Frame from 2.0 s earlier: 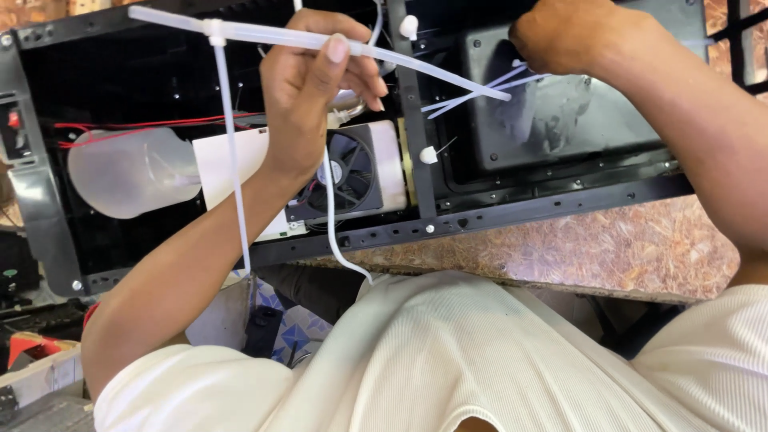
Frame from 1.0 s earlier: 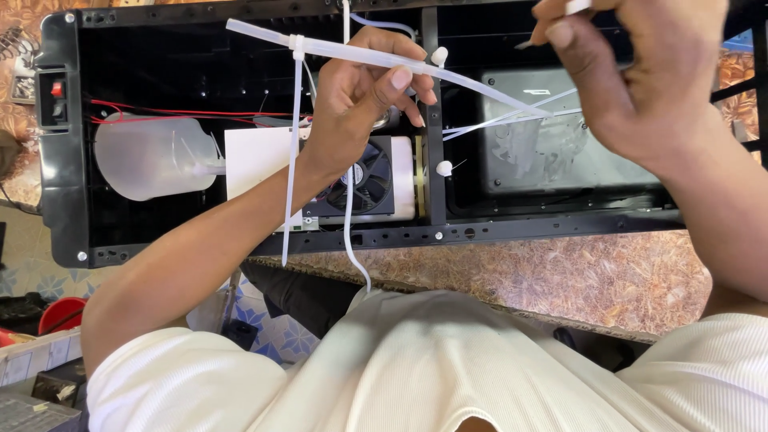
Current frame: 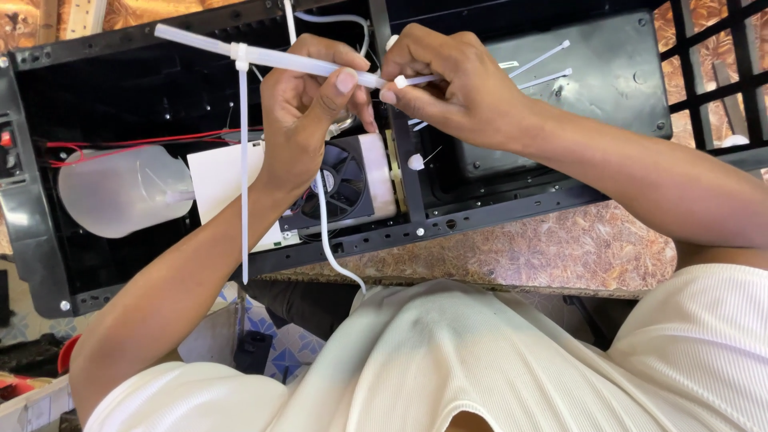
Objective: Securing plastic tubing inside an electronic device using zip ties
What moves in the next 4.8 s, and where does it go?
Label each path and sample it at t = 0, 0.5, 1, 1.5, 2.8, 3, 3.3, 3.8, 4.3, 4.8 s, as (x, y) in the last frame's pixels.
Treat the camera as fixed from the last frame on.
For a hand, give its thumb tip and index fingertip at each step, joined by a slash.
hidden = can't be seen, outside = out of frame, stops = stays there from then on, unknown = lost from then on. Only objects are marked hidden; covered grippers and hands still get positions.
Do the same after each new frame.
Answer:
translucent plastic tube with attached zip tie: (348, 76) (356, 87) (352, 93) (355, 92) (381, 106) (386, 121) (391, 127) (364, 102) (297, 42) (307, 50)
white zip tie: (422, 79) (434, 71) (432, 85) (427, 87) (453, 84) (457, 87) (425, 120) (398, 85) (355, 73) (365, 93)
left hand: (352, 74)/(362, 71) (368, 88)/(354, 80) (356, 90)/(358, 88) (357, 90)/(357, 87) (390, 114)/(399, 100) (407, 132)/(413, 119) (415, 143)/(420, 126) (394, 119)/(393, 95) (311, 43)/(320, 29) (320, 49)/(290, 45)
right hand: (378, 92)/(391, 83) (396, 77)/(398, 74) (399, 84)/(407, 86) (404, 83)/(402, 89) (456, 38)/(417, 37) (477, 31)/(444, 58) (407, 102)/(398, 85) (391, 107)/(398, 35) (389, 90)/(358, 93) (380, 141)/(355, 108)

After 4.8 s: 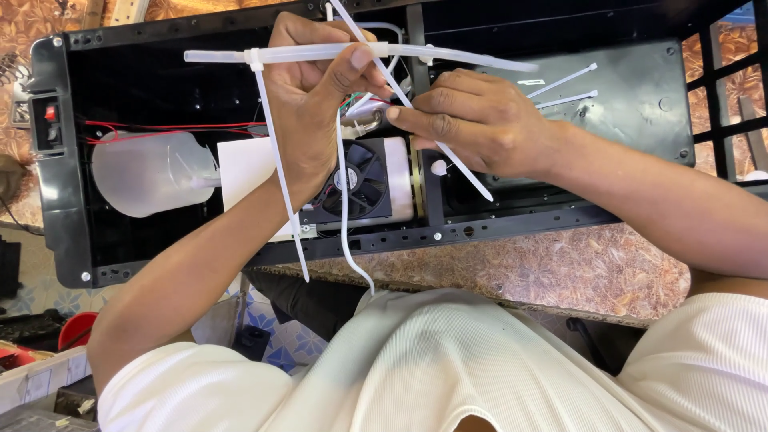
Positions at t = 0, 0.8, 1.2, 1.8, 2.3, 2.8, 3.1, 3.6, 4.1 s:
translucent plastic tube with attached zip tie: (354, 50) (382, 76) (415, 97) (430, 77) (416, 73) (403, 78) (403, 69) (415, 77) (443, 95)
white zip tie: (402, 96) (439, 95) (469, 66) (465, 63) (434, 89) (437, 82) (439, 92) (425, 92) (405, 149)
left hand: (367, 50)/(338, 45) (395, 80)/(389, 46) (420, 113)/(433, 72) (420, 102)/(431, 43) (415, 93)/(423, 54) (384, 80)/(403, 44) (394, 80)/(414, 51) (389, 86)/(416, 48) (395, 139)/(443, 82)
right hand: (411, 143)/(391, 109) (430, 108)/(428, 68) (448, 64)/(429, 58) (450, 63)/(430, 57) (429, 93)/(434, 87) (429, 86)/(432, 84) (423, 96)/(423, 94) (454, 121)/(430, 111) (414, 147)/(404, 138)

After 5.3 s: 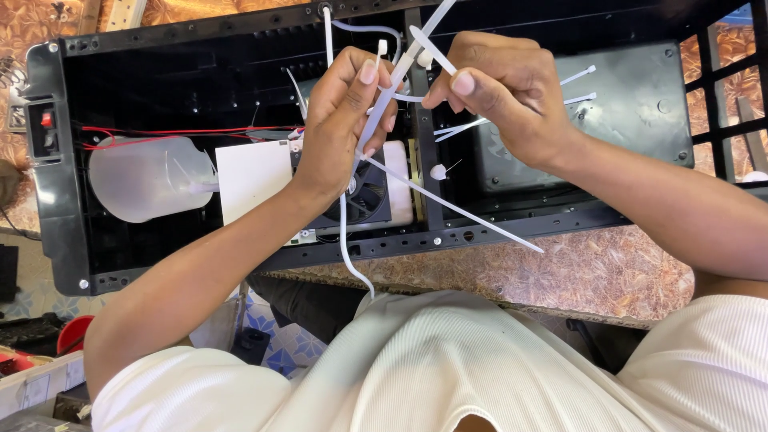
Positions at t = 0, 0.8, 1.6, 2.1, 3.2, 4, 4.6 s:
translucent plastic tube with attached zip tie: (395, 79) (404, 88) (411, 94) stops
white zip tie: (418, 98) (434, 102) (444, 104) (444, 107) (446, 107) stops
left hand: (371, 68)/(386, 89) (377, 72)/(390, 96) (386, 81)/(388, 110) (389, 85)/(389, 113) (387, 84)/(388, 112) (387, 80)/(385, 115) (379, 79)/(390, 121)
right hand: (456, 76)/(428, 105) (446, 59)/(448, 101) (454, 53)/(464, 98) (453, 58)/(464, 101) (451, 56)/(461, 103) (451, 59)/(462, 103) (445, 76)/(451, 111)

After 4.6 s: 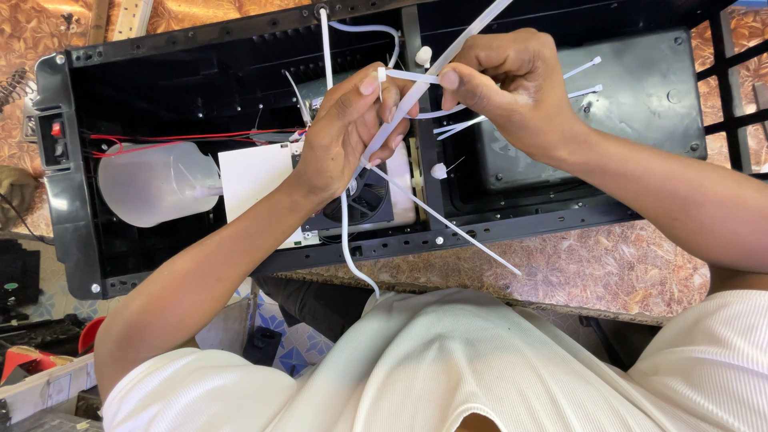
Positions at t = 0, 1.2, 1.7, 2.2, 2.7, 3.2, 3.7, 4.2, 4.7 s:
translucent plastic tube with attached zip tie: (412, 96) (354, 63) (337, 57) (352, 68) (387, 83) (404, 86) (408, 86) (446, 71) (483, 59)
white zip tie: (444, 112) (400, 63) (421, 34) (409, 75) (403, 95) (396, 103) (399, 102) (402, 85) (416, 110)
left hand: (374, 80)/(387, 122) (332, 52)/(348, 63) (321, 46)/(332, 41) (323, 58)/(353, 39) (366, 82)/(398, 73) (385, 90)/(408, 78) (392, 93)/(412, 73) (396, 112)/(414, 86) (404, 107)/(426, 93)
right hand: (441, 75)/(449, 110) (475, 1)/(470, 28) (493, 4)/(461, 19) (464, 84)/(440, 84) (420, 121)/(447, 137) (409, 122)/(436, 146) (410, 119)/(434, 149) (413, 109)/(428, 139) (411, 112)/(418, 112)

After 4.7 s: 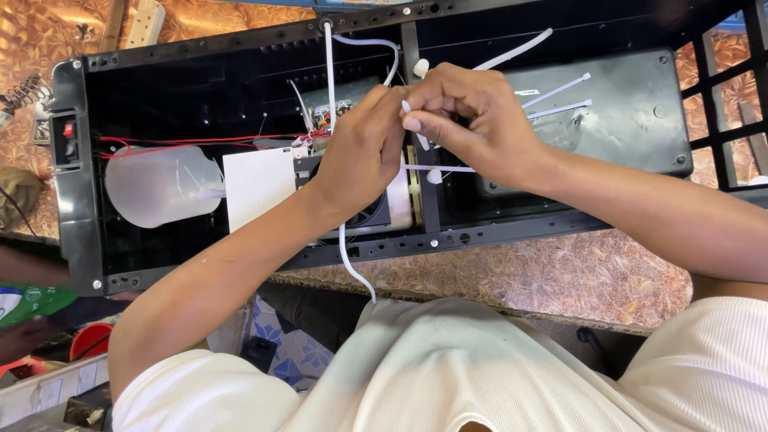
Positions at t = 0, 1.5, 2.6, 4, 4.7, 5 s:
translucent plastic tube with attached zip tie: (474, 72) (409, 106) (430, 104) (419, 88) (416, 94) (404, 84)
white zip tie: (412, 118) (421, 104) (443, 60) (371, 65) (379, 64) (369, 60)
left hand: (400, 114)/(421, 102) (418, 115)/(433, 108) (412, 110)/(432, 97) (418, 103)/(412, 92) (409, 89)/(409, 93) (396, 81)/(402, 80)
right hand: (407, 118)/(413, 119) (415, 91)/(421, 90) (489, 10)/(498, 48) (410, 109)/(427, 115) (406, 107)/(431, 120) (408, 95)/(412, 105)

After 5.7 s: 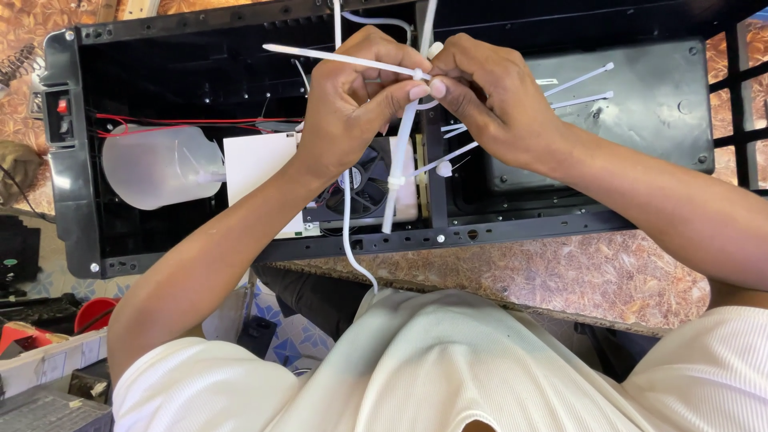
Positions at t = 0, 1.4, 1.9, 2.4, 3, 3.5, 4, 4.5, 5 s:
translucent plastic tube with attached zip tie: (415, 94) (424, 87) (427, 92) (433, 89) (419, 84) (423, 79) (414, 83) (431, 95) (407, 93)
white zip tie: (360, 62) (382, 58) (385, 67) (377, 105) (406, 151) (375, 117) (364, 99) (391, 148) (399, 159)
left hand: (425, 86)/(427, 75) (393, 70)/(402, 62) (391, 76)/(404, 68) (426, 114)/(432, 82) (426, 117)/(417, 101) (426, 101)/(411, 89) (426, 107)/(414, 124) (422, 125)/(420, 150) (411, 128)/(401, 152)
right hand: (431, 82)/(439, 91) (436, 100)/(438, 102) (431, 109)/(430, 107) (440, 94)/(451, 105) (435, 94)/(429, 105) (430, 90)/(429, 90) (427, 104)/(435, 112) (442, 125)/(454, 150) (436, 130)/(441, 148)

